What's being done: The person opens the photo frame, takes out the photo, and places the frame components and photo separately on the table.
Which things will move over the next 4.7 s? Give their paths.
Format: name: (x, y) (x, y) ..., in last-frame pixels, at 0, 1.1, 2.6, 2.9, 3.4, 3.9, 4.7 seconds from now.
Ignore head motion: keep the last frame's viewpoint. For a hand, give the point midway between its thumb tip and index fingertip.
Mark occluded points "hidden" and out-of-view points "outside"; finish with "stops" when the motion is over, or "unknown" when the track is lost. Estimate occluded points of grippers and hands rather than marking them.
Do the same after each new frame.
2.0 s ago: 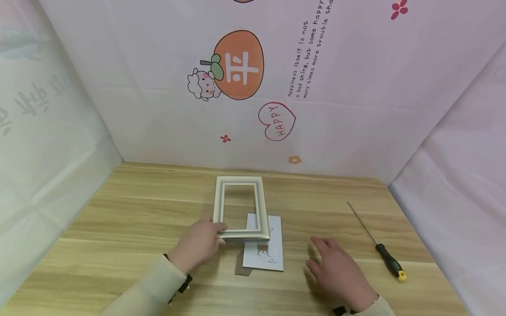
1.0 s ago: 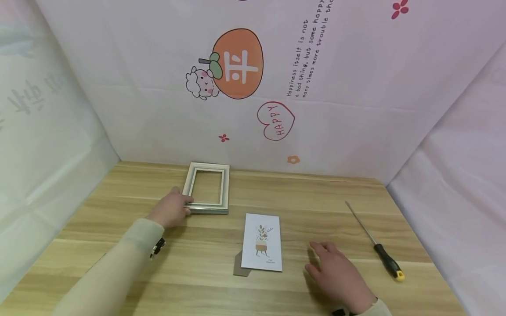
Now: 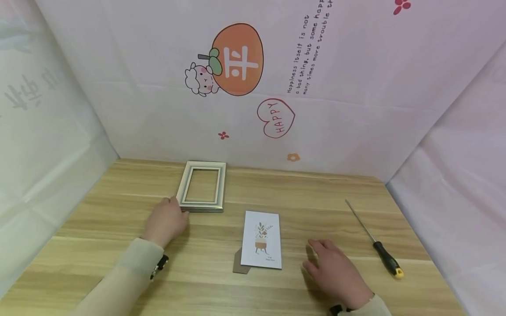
clear plastic sheet: hidden (262, 239) (263, 238) (262, 237) (260, 231) (260, 231) (310, 208)
left hand: (185, 206) (252, 241) (248, 232) (250, 240) (247, 234) (249, 235) (231, 219)
right hand: (312, 252) (285, 251) (288, 248) (288, 250) (286, 246) (291, 250) (334, 220)

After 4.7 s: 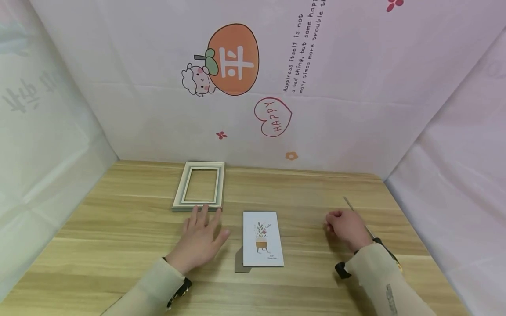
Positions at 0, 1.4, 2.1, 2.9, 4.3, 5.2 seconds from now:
clear plastic sheet: (308, 205) (309, 190) stops
photo of a potted plant: (263, 238) (263, 238) (259, 245) (263, 248) (255, 231) (283, 196)
brown backing board with stand: (240, 264) (240, 264) (237, 272) (260, 247) stops
left hand: (230, 218) (237, 225) (249, 235) (251, 241) (243, 240) (235, 231)
right hand: (333, 218) (319, 212) (284, 248) (284, 246) (285, 247) (303, 208)

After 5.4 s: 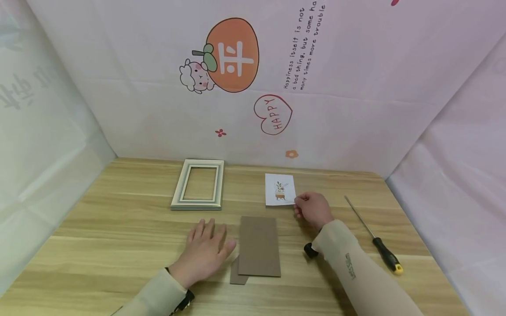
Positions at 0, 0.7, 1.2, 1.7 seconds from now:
left hand: (234, 234) (236, 236) (247, 250) (256, 274)
right hand: (300, 201) (298, 199) (286, 218) (274, 256)

